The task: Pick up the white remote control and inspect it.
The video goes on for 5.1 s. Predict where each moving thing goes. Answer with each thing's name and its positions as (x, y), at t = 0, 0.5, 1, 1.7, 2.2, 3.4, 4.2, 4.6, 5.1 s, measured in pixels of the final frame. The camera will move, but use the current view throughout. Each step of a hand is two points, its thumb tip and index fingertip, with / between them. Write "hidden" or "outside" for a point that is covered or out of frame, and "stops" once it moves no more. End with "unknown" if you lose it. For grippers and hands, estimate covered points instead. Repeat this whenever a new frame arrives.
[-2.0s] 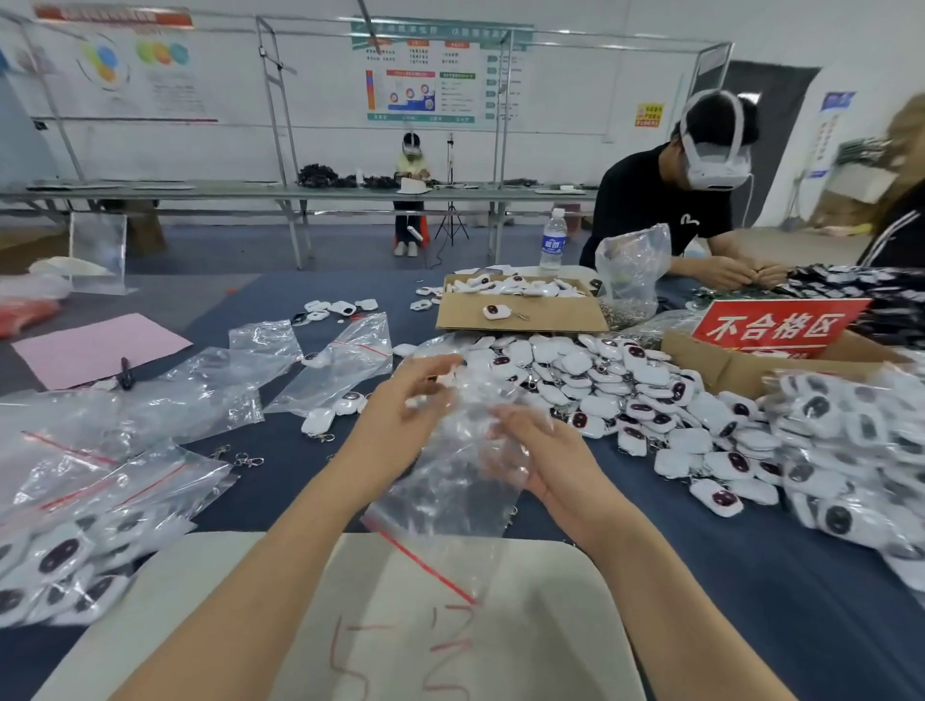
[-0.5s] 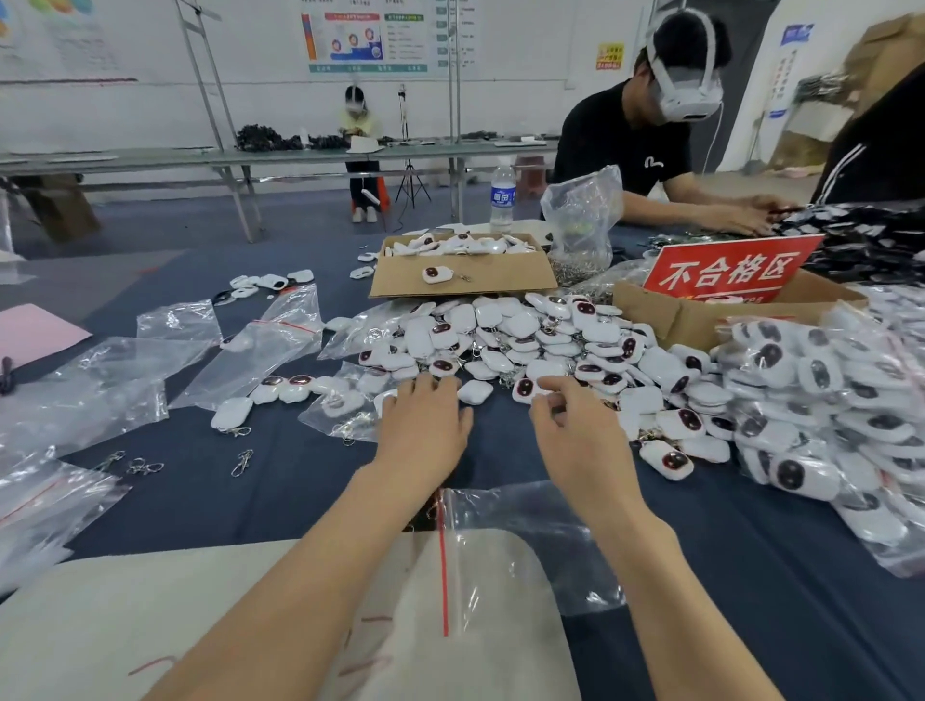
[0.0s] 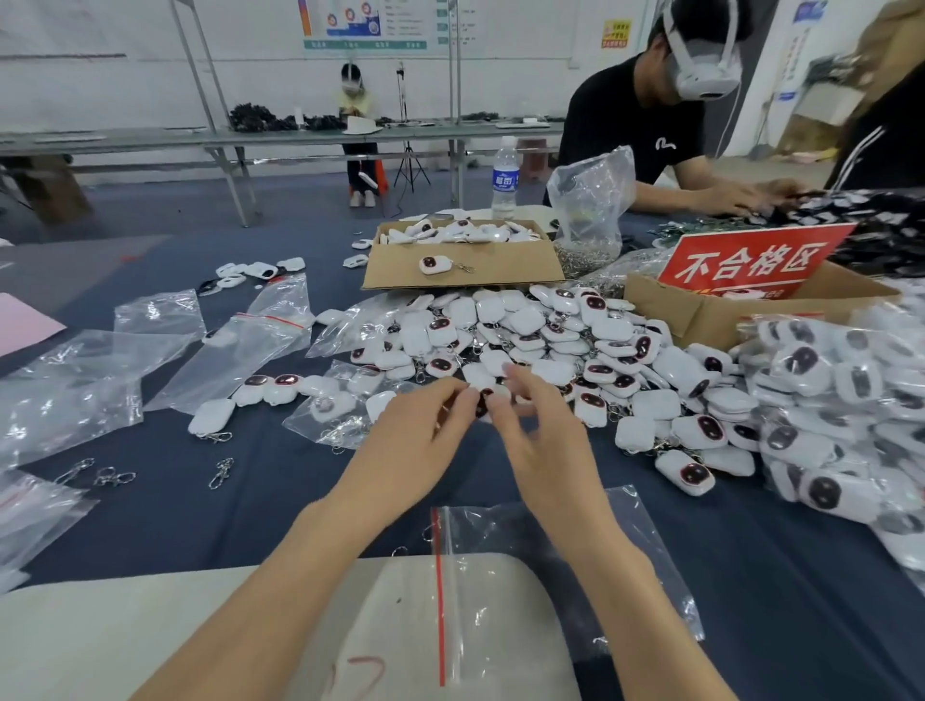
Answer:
white keychain remote control: (483, 400) (420, 436) (422, 454) (432, 453) (428, 450) (435, 443) (424, 461) (417, 455) (431, 459)
left hand: (474, 386)/(482, 412) (415, 439)/(437, 446) (415, 445)/(423, 468) (427, 447)/(445, 442) (432, 458)/(444, 441) (426, 443)/(426, 420) (409, 452)/(421, 442) (396, 434)/(416, 436) (421, 444)/(449, 438)
right hand: (495, 395)/(496, 367) (431, 440)/(429, 438) (433, 448)/(425, 438) (447, 440)/(433, 437) (447, 442)/(431, 435) (446, 461)/(438, 441) (444, 451)/(430, 443) (437, 453)/(423, 430) (437, 454)/(445, 458)

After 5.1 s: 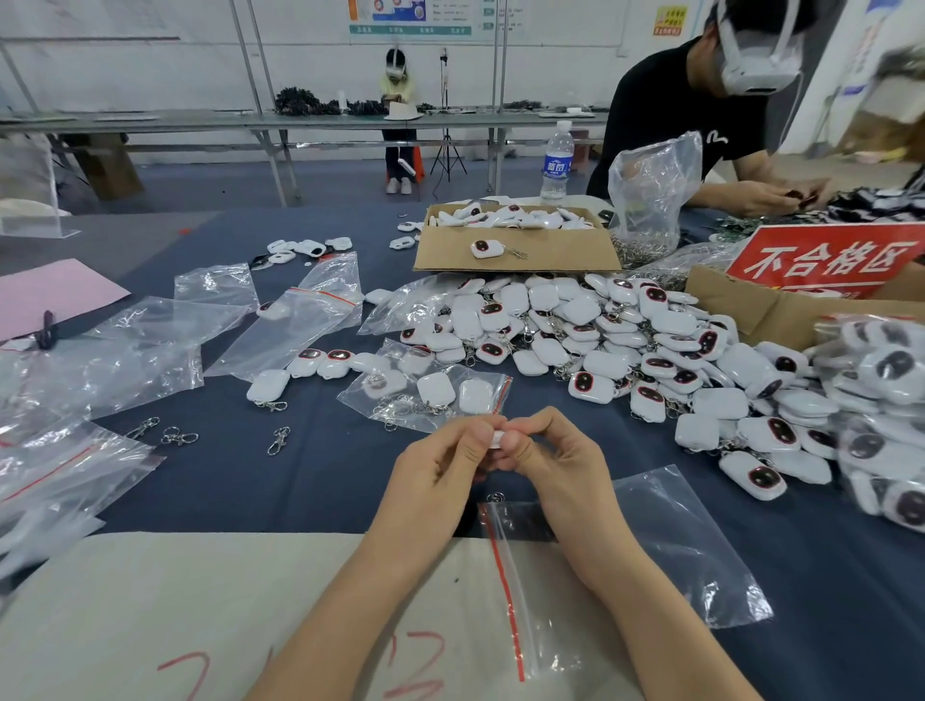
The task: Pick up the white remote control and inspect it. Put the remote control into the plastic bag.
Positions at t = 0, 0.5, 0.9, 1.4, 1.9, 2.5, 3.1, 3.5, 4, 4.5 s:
white keychain remote control: (493, 439) (481, 446) (497, 430) (493, 433) (481, 425) (474, 432) (503, 469) (514, 475) (491, 456) (535, 497)
left hand: (486, 423)/(512, 420) (467, 441)/(493, 419) (475, 447)/(501, 425) (472, 434)/(492, 414) (470, 426)/(484, 402) (453, 427)/(477, 406) (493, 452)/(503, 436) (499, 448)/(514, 442) (475, 437)/(493, 435) (521, 459)/(531, 463)
right hand: (499, 435)/(504, 440) (495, 448)/(498, 432) (506, 435)/(500, 400) (503, 443)/(497, 404) (509, 425)/(506, 390) (558, 411)/(530, 395) (542, 424)/(540, 451) (563, 411)/(548, 427) (561, 415)/(546, 429) (560, 413)/(547, 420)

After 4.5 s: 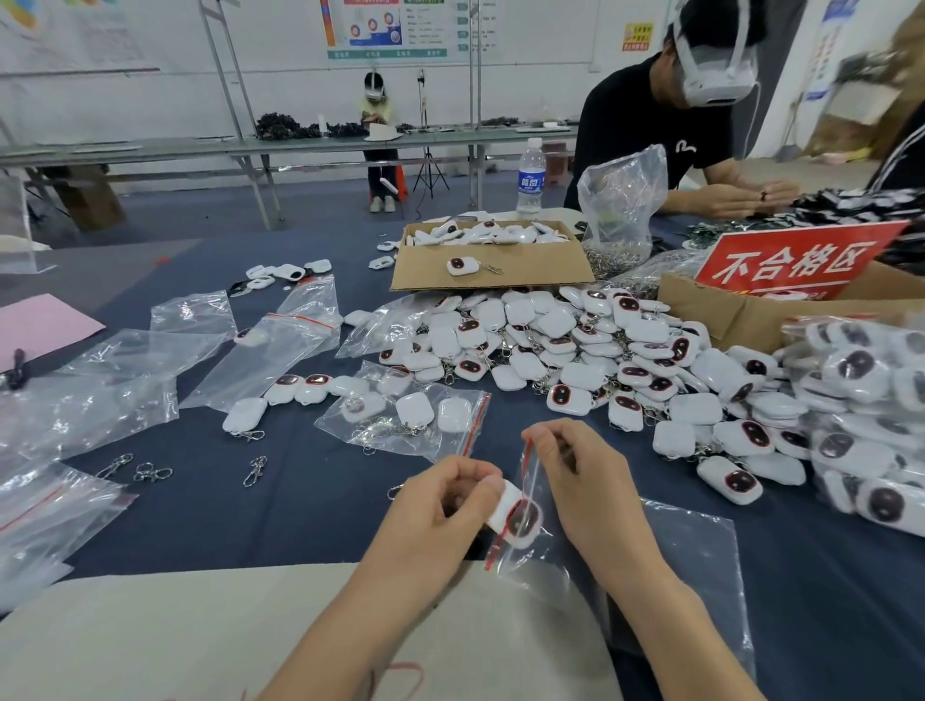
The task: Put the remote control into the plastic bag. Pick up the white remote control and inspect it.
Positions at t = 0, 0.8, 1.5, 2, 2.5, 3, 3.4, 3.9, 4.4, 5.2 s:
transparent zip bag with red seal: (614, 575) (563, 572) (576, 568) (545, 595) (545, 604) stops
white keychain remote control: (512, 516) (508, 540) (540, 589) (523, 614) (546, 640) stops
white keychain remote control: (509, 377) (509, 377) (509, 377) (514, 377) (490, 410) (485, 440) stops
left hand: (497, 478)/(506, 482) (485, 483)/(501, 482) (503, 489)/(508, 511) (522, 387)/(508, 363) (478, 383)/(496, 389) (479, 437)/(497, 428) (479, 438)/(493, 439) (483, 439)/(501, 426) (489, 453)/(497, 428) (482, 446)/(496, 429)
right hand: (536, 428)/(523, 436) (525, 433)/(511, 443) (500, 435)/(485, 440) (472, 486)/(443, 485) (527, 399)/(526, 379) (497, 434)/(489, 414) (495, 436)/(488, 416) (499, 433)/(493, 416) (494, 441)/(487, 421) (489, 446)/(485, 420)

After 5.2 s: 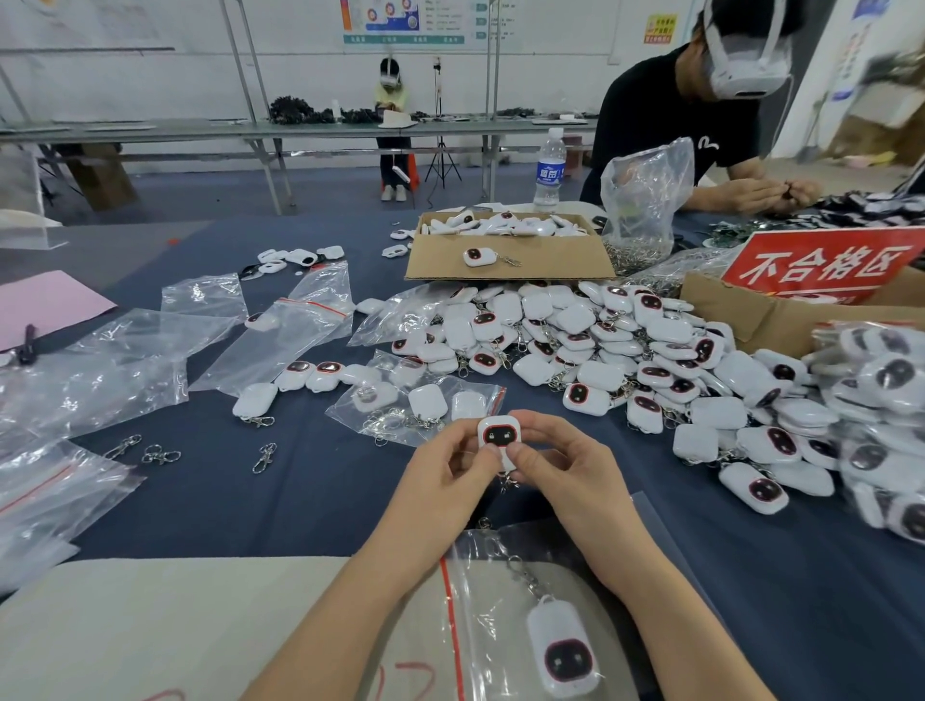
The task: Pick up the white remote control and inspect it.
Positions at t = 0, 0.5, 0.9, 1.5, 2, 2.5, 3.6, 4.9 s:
white keychain remote control: (500, 439) (499, 441) (500, 442) (502, 443) (504, 446) (502, 444) (493, 447) (521, 454)
left hand: (499, 443)/(514, 426) (497, 438)/(511, 430) (497, 440)/(510, 436) (495, 440)/(513, 434) (500, 439)/(524, 426) (508, 459)/(518, 428) (494, 450)/(497, 436) (504, 467)/(518, 424)
right hand: (506, 443)/(503, 416) (506, 447)/(503, 419) (509, 445)/(502, 419) (511, 440)/(507, 417) (513, 439)/(508, 419) (513, 435)/(509, 418) (502, 460)/(501, 439) (532, 474)/(548, 469)

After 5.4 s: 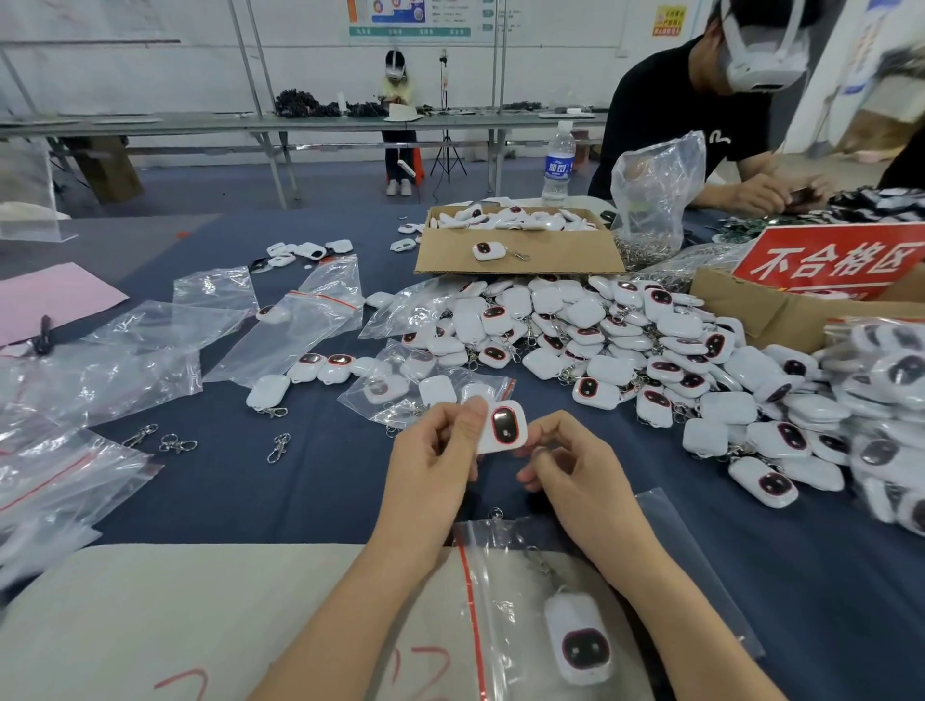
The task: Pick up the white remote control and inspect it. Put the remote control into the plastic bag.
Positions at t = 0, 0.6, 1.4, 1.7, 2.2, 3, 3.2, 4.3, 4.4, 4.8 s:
transparent zip bag with red seal: (581, 600) (607, 606) (612, 592) (599, 588) stops
white keychain remote control: (500, 426) (462, 577) (569, 581) (551, 584) stops
white keychain remote control: (543, 363) (543, 363) (543, 363) (543, 363) (549, 362) (533, 422) stops
left hand: (479, 398)/(488, 439) (451, 537)/(437, 590) (518, 527)/(492, 590) (478, 462)/(496, 475) (561, 379)/(548, 346) (527, 419)/(541, 408) (525, 420)/(540, 416) (530, 425)/(540, 426) stops
right hand: (544, 458)/(521, 450) (481, 502)/(475, 491) (502, 467)/(490, 468) (560, 415)/(549, 401) (635, 398)/(613, 402) (547, 416)/(530, 405) (546, 414)/(526, 404) (544, 415)/(527, 415) (544, 415)/(528, 419) (542, 416)/(531, 423)

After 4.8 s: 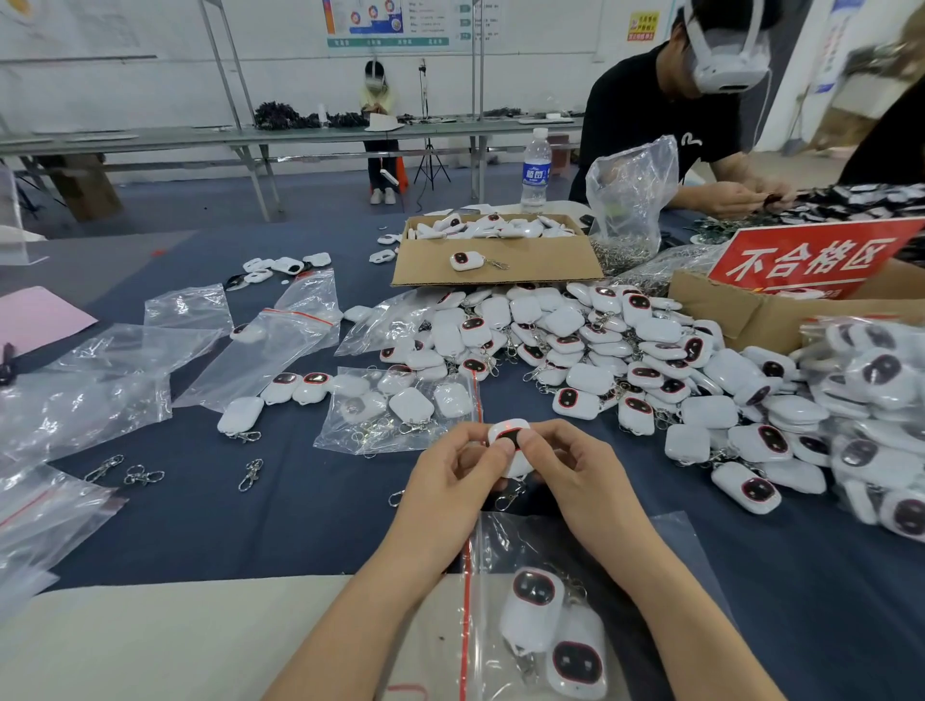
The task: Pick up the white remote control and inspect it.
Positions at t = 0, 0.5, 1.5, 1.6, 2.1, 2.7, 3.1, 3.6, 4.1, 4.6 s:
transparent zip bag with red seal: (581, 610) (581, 610) (581, 610) (581, 610) (581, 610) (581, 610) (581, 610) (581, 610) (596, 615) (606, 607)
white keychain remote control: (510, 444) (509, 443) (503, 442) (504, 443) (499, 454) (505, 435) (511, 439) (451, 467) (485, 560) (534, 546)
left hand: (508, 442)/(520, 437) (517, 454)/(520, 429) (513, 450)/(511, 432) (512, 453)/(510, 434) (501, 456)/(506, 446) (489, 442)/(499, 405) (482, 423)/(511, 430) (418, 450)/(452, 447) (456, 540)/(483, 528) (495, 542)/(502, 462)
right hand: (520, 430)/(508, 439) (523, 430)/(508, 440) (507, 447)/(497, 430) (506, 448)/(499, 429) (507, 463)/(493, 442) (501, 451)/(486, 450) (515, 438)/(493, 469) (506, 447)/(485, 472) (474, 488)/(497, 527) (484, 485)/(500, 523)

